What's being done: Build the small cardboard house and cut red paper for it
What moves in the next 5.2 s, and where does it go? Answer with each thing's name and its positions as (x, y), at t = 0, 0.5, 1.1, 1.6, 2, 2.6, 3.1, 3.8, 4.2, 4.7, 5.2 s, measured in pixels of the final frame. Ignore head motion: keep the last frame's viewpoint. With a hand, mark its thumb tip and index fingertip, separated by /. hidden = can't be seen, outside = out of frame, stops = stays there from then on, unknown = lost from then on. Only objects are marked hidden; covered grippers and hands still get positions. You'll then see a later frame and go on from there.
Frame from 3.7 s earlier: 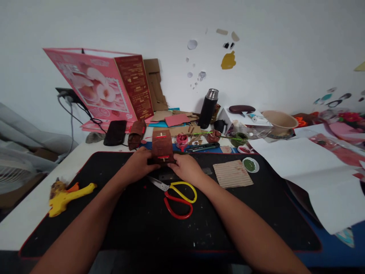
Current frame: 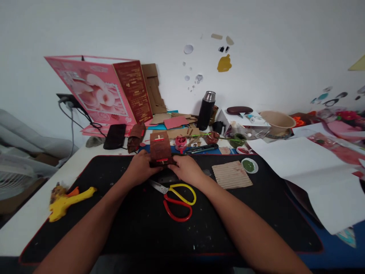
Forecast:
small brown cardboard house on a green base: (160, 149) (161, 149) (160, 149) (161, 144) (163, 142) (170, 131) (167, 130) (165, 128) (152, 122) (161, 126) (154, 133)
left hand: (162, 167)/(164, 162) (152, 166)/(155, 155) (142, 150)/(145, 147) (141, 149)/(144, 145) (141, 148)/(143, 145) (150, 138)/(150, 137) (157, 143)/(157, 142) (158, 147)/(160, 141) (154, 144)/(154, 136) (162, 149)/(163, 141) (169, 154)/(168, 144)
right hand: (169, 166)/(171, 168) (169, 166)/(171, 168) (169, 165)/(172, 168) (173, 160)/(176, 162) (176, 157)/(179, 156) (179, 149)/(180, 153) (180, 148)/(179, 149) (186, 140)/(186, 130) (174, 149)/(174, 143) (169, 153)/(169, 148) (169, 154)/(169, 153)

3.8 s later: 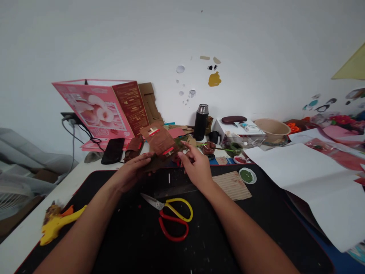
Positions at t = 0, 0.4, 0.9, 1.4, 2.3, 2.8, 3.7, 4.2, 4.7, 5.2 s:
small brown cardboard house on a green base: (160, 142) (148, 137) (156, 140) (149, 147) (128, 180) (147, 169) (155, 165) (163, 161) (157, 164) (161, 167)
left hand: (153, 161)/(156, 154) (149, 157)/(150, 149) (157, 162)/(158, 154) (164, 168)/(164, 157) (136, 151)/(142, 150) (143, 157)/(143, 158) (147, 159)/(146, 160) (149, 161)/(146, 166) unknown
right hand: (180, 153)/(180, 143) (169, 162)/(169, 156) (164, 167)/(165, 161) (164, 167)/(165, 166) (158, 185)/(163, 187) (171, 167)/(172, 169) (178, 166)/(179, 169) (183, 163)/(183, 166) (183, 158)/(184, 161) (183, 158)/(184, 160)

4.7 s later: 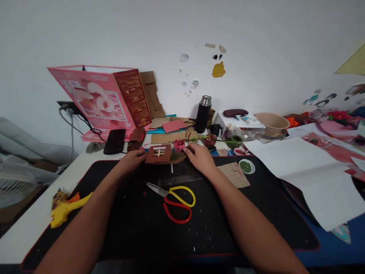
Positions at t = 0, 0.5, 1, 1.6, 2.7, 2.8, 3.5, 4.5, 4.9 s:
small brown cardboard house on a green base: (160, 155) (163, 157) (166, 155) (167, 153) (165, 179) (164, 178) (164, 165) stops
yellow hot glue gun: (64, 209) (64, 209) (64, 209) (64, 209) (64, 209) (64, 209) (64, 209) (90, 196) (41, 169)
right hand: (185, 149)/(186, 152) (185, 148)/(186, 151) (183, 148)/(183, 151) (182, 146)/(183, 150) (181, 147)/(181, 150) (181, 147)/(181, 150) (178, 154)/(179, 156) (178, 150)/(178, 152) (176, 150)/(175, 151)

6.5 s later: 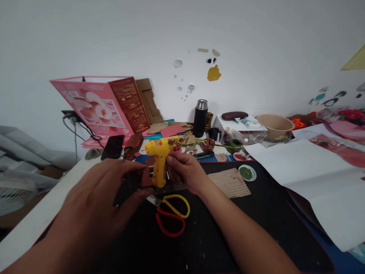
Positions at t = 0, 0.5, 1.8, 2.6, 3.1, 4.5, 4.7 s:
small brown cardboard house on a green base: (148, 174) (148, 174) (154, 171) (150, 167) (135, 157) (131, 154) (133, 154)
yellow hot glue gun: (161, 152) (152, 159) (169, 153) (157, 163) (152, 168) (141, 180) (140, 180)
left hand: (141, 182)/(141, 169) (157, 192)/(168, 186) (133, 166)/(140, 152) (146, 160)/(150, 151) (126, 151)/(130, 142) (116, 148)/(118, 138) (118, 149)/(120, 138)
right hand: (167, 158)/(168, 167) (159, 165)/(160, 175) (161, 161)/(160, 168) (150, 177)/(154, 180) (145, 183)/(145, 180) (142, 189)/(148, 198) (142, 189)/(147, 199)

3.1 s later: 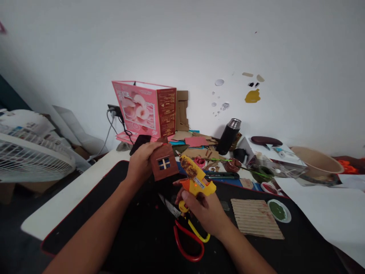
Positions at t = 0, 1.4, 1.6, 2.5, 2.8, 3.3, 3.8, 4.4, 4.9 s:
yellow hot glue gun: (197, 179) (182, 187) (181, 187) (182, 187) (184, 185) (184, 185) (184, 185) (185, 184) (186, 183)
left hand: (158, 153)/(163, 145) (151, 148)/(155, 139) stops
right hand: (180, 191)/(176, 187) (172, 195)/(172, 207) (172, 195)/(172, 208) (173, 193)/(178, 208) (176, 192)/(182, 207) (176, 191)/(175, 199) (176, 192)/(176, 200) (177, 191)/(175, 198) (178, 190)/(179, 197)

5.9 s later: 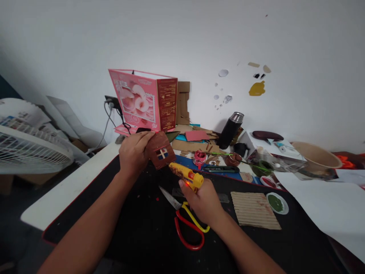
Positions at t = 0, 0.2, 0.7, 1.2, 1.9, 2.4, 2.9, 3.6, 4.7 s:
yellow hot glue gun: (188, 176) (191, 173) (187, 176) (191, 173) (193, 171) stops
right hand: (180, 181)/(179, 188) (183, 179)/(187, 194) (180, 182)/(178, 187) (185, 178)/(187, 190) (186, 176)/(187, 189) (186, 177)/(187, 190) (186, 176)/(188, 189) stops

